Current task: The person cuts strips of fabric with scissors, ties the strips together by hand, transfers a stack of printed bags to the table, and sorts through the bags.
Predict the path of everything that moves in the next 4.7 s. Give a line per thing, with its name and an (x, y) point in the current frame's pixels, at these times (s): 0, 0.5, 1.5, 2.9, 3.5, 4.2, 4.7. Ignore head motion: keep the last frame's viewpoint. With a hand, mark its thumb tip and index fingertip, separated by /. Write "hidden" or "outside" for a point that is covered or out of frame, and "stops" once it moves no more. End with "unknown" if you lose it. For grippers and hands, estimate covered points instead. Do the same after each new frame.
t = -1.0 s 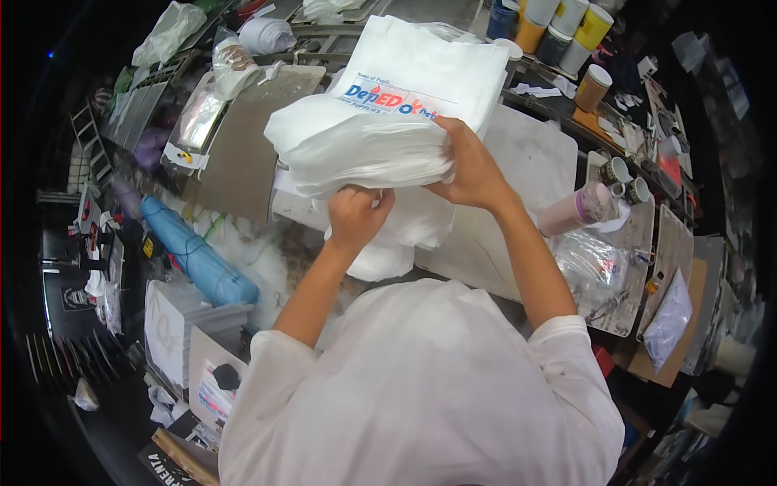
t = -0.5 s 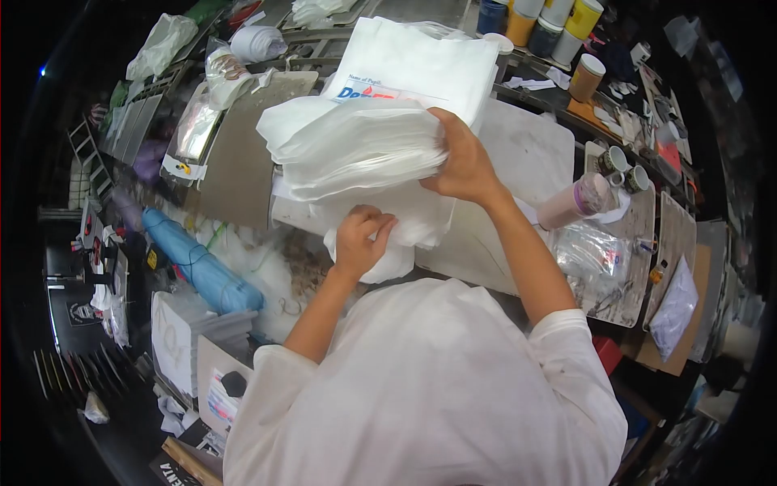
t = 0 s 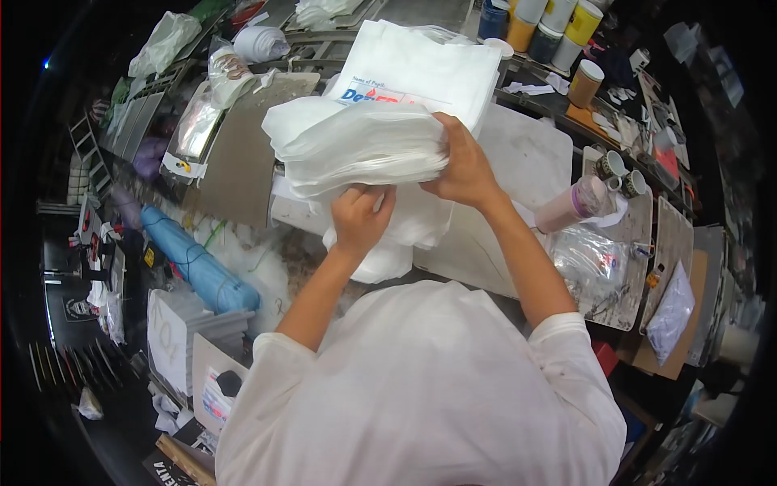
left hand: (391, 194)/(386, 189) (394, 218)/(390, 212) (395, 225)/(391, 219) (406, 229)/(396, 217) (386, 192)/(383, 190) (404, 227)/(399, 215) (384, 177)/(382, 173)
right hand: (422, 174)/(433, 114) (417, 170)/(435, 107) (423, 164)/(439, 90) (421, 157)/(445, 84) (420, 163)/(448, 89) (424, 161)/(455, 88) (425, 170)/(448, 99)

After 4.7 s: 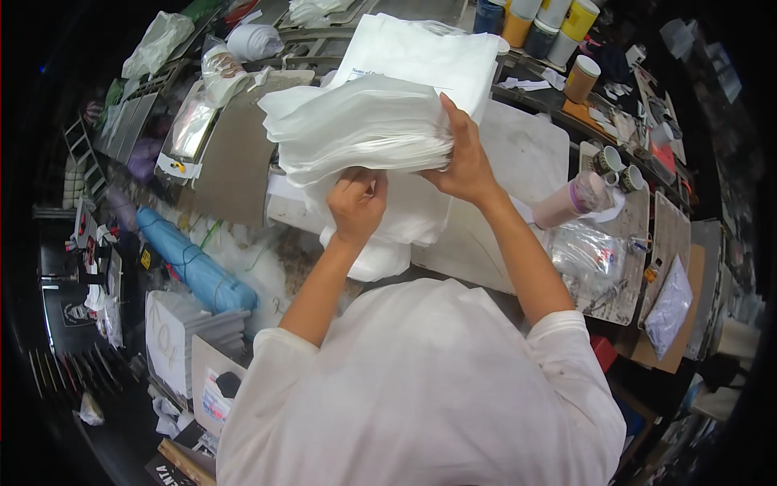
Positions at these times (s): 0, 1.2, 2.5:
left hand: (381, 175)/(378, 171) (374, 179)/(372, 175) (380, 186)/(375, 186)
right hand: (422, 167)/(445, 95) (421, 158)/(446, 83) (413, 175)/(445, 113)

